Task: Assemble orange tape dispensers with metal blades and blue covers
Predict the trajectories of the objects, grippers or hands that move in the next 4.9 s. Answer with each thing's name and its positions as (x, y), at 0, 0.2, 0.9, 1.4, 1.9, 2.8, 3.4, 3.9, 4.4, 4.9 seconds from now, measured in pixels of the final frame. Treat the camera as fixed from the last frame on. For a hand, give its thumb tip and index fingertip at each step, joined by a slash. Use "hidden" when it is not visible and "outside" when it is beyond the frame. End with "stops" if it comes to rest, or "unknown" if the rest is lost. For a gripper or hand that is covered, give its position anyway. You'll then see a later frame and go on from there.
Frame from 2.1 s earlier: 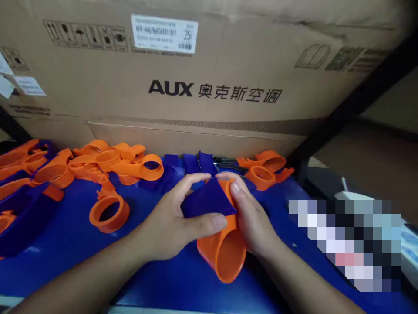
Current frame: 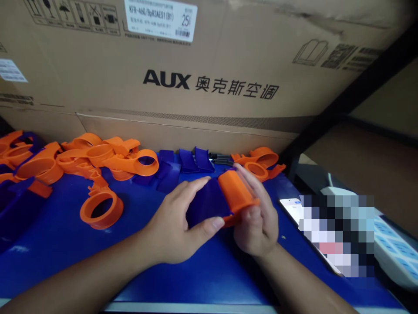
orange tape dispenser with blue cover: (223, 199) (228, 203) (235, 234) (241, 244) (242, 244) (238, 245) (236, 242) (226, 202) (201, 189) (41, 226)
left hand: (220, 220)/(210, 180) (220, 232)/(212, 179) (218, 257)/(231, 200) (219, 258)/(234, 208) (225, 258)/(237, 204) (234, 254)/(219, 227) (227, 245)/(222, 216) (223, 233)/(217, 181) (198, 195)/(186, 156) (47, 212)/(43, 201)
right hand: (248, 201)/(239, 163) (256, 226)/(244, 171) (234, 255)/(257, 230) (243, 266)/(259, 247) (242, 267)/(264, 250) (238, 267)/(253, 251) (234, 260)/(248, 240) (232, 204)/(229, 171) (240, 179)/(214, 160) (214, 182)/(205, 169)

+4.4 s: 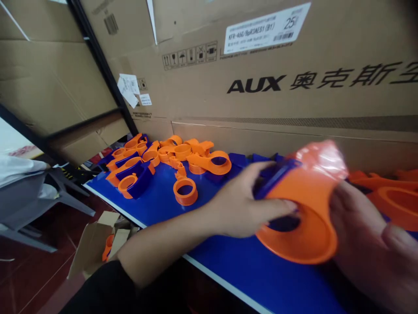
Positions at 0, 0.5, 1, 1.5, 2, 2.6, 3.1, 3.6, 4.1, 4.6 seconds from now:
orange tape dispenser with blue cover: (299, 201) (154, 192) (151, 182) stops
orange tape dispenser body: (185, 188) (185, 188) (184, 187) (255, 247) (287, 199) (273, 195) outside outside outside outside
stack of blue covers: (293, 171) (293, 171) (293, 171) (293, 171) (293, 171) (293, 171) (293, 171) (292, 166) (297, 193) (270, 215)
left hand: (296, 205)/(278, 164) (158, 185)/(155, 178) (194, 194)/(182, 174) (250, 290)/(253, 234) (256, 160)/(261, 165) (247, 154)/(250, 173) (286, 183)/(286, 169) (304, 188)/(300, 183) (300, 221)/(302, 226) (314, 195)/(292, 190)
right hand: (374, 205)/(319, 174) (317, 199)/(300, 182) (310, 203)/(301, 185) (335, 222)/(305, 183) (326, 201)/(308, 205) (278, 220)/(285, 198) (373, 202)/(392, 187) (411, 201)/outside (416, 202)/outside (409, 202)/outside

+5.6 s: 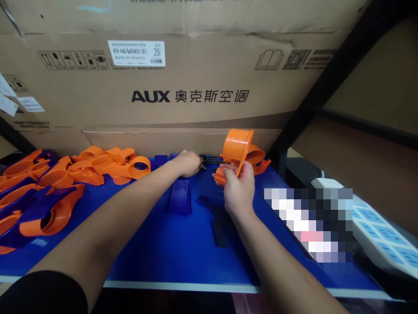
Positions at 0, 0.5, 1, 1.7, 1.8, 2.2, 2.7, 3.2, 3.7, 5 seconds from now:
orange tape dispenser body: (235, 156) (231, 157) (227, 159) (217, 161) (216, 161) (210, 165) (186, 165) (191, 166) (194, 164) (192, 166)
serrated metal blade: hidden (197, 146) (172, 173) hidden hidden hidden hidden (169, 187) (167, 188) (173, 195)
serrated metal blade: hidden (197, 146) (173, 173) (168, 179) (168, 180) (166, 183) stops
left hand: (200, 165)/(199, 166) (196, 149)/(197, 148) (169, 172)/(171, 172) (168, 179)/(163, 180) (168, 179)/(160, 182) (155, 173)/(146, 183) (162, 185)/(169, 180) (166, 192)/(177, 176) (169, 190)/(172, 186) (168, 195)/(174, 194)
right hand: (224, 167)/(231, 161) (221, 168)/(228, 161) (218, 167)/(221, 163) (207, 170)/(212, 165) (207, 171)/(211, 165) (205, 169)/(206, 167) (186, 160)/(184, 167) (188, 163)/(190, 170) (191, 162)/(192, 169) (189, 166)/(190, 170)

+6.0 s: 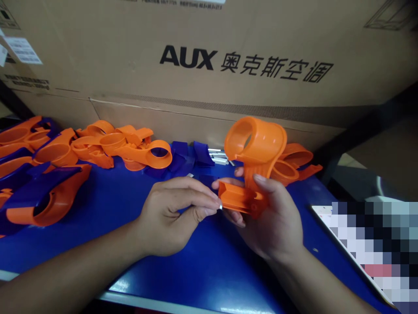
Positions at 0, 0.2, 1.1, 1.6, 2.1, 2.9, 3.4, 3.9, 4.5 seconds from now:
orange tape dispenser body: (253, 166) (253, 165) (255, 168) (253, 169) (248, 171) (248, 172) (238, 175) (246, 171) (243, 168)
left hand: (212, 204)/(223, 208) (213, 205)/(223, 210) (208, 204)/(217, 214) (210, 205)/(219, 213) (210, 204)/(216, 215) (210, 202)/(213, 211) (208, 207)/(211, 220) (205, 193)/(209, 197) (209, 190)/(208, 191)
right hand: (250, 172)/(241, 172) (251, 175)/(239, 173) (248, 174)/(242, 179) (252, 177)/(243, 180) (251, 177)/(238, 180) (250, 177)/(236, 182) (243, 180)/(232, 184) (249, 174)/(238, 179) (248, 168)/(240, 175)

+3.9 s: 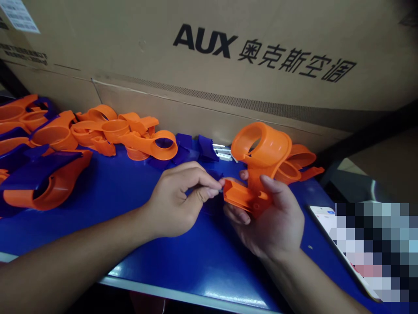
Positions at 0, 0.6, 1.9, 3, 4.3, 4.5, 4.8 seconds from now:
orange tape dispenser body: (259, 167) (256, 164) (287, 159) (286, 161) (278, 162) (270, 164) (276, 160)
serrated metal blade: hidden hidden (215, 189) (214, 190) (219, 198) (224, 206) (227, 195)
left hand: (216, 187)/(220, 191) (218, 184)/(217, 185) (215, 173)/(209, 174) (214, 172)/(209, 178) (222, 182)/(215, 184) (224, 181)/(221, 191) (212, 181)/(218, 180)
right hand: (263, 170)/(249, 174) (261, 165)/(250, 171) (265, 175)/(263, 174) (265, 173)/(261, 175) (259, 175)/(258, 177) (255, 174)/(254, 175) (267, 165)/(259, 172)

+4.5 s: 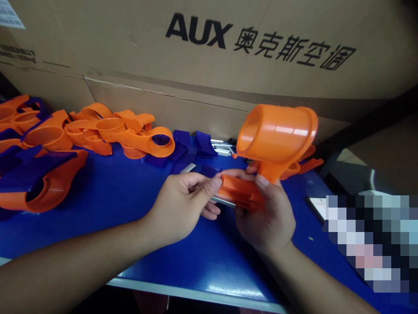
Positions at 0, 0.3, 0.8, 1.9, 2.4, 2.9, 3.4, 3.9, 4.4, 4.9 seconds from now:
orange tape dispenser body: (269, 156) (275, 152) (280, 152) hidden (382, 130) (267, 153) (249, 155) (231, 160) (239, 158) (346, 137)
serrated metal blade: (223, 201) (226, 189) (243, 198) hidden (306, 161) (249, 195) (239, 200) (234, 206) (239, 203) (311, 157)
black plastic blade retainer: hidden hidden hidden hidden hidden (224, 179) (238, 192) (236, 201) (237, 195) (321, 155)
left hand: (222, 176)/(219, 186) (210, 176)/(216, 175) (225, 202)/(229, 185) (249, 174)/(251, 170) (254, 153)/(258, 153) (214, 183)/(229, 165) (223, 197)/(240, 191) (226, 203)/(238, 203) (231, 200)/(240, 188) (260, 168)/(256, 166)
right hand: (253, 167)/(253, 169) (265, 158)/(258, 165) (270, 163)/(263, 168) unknown

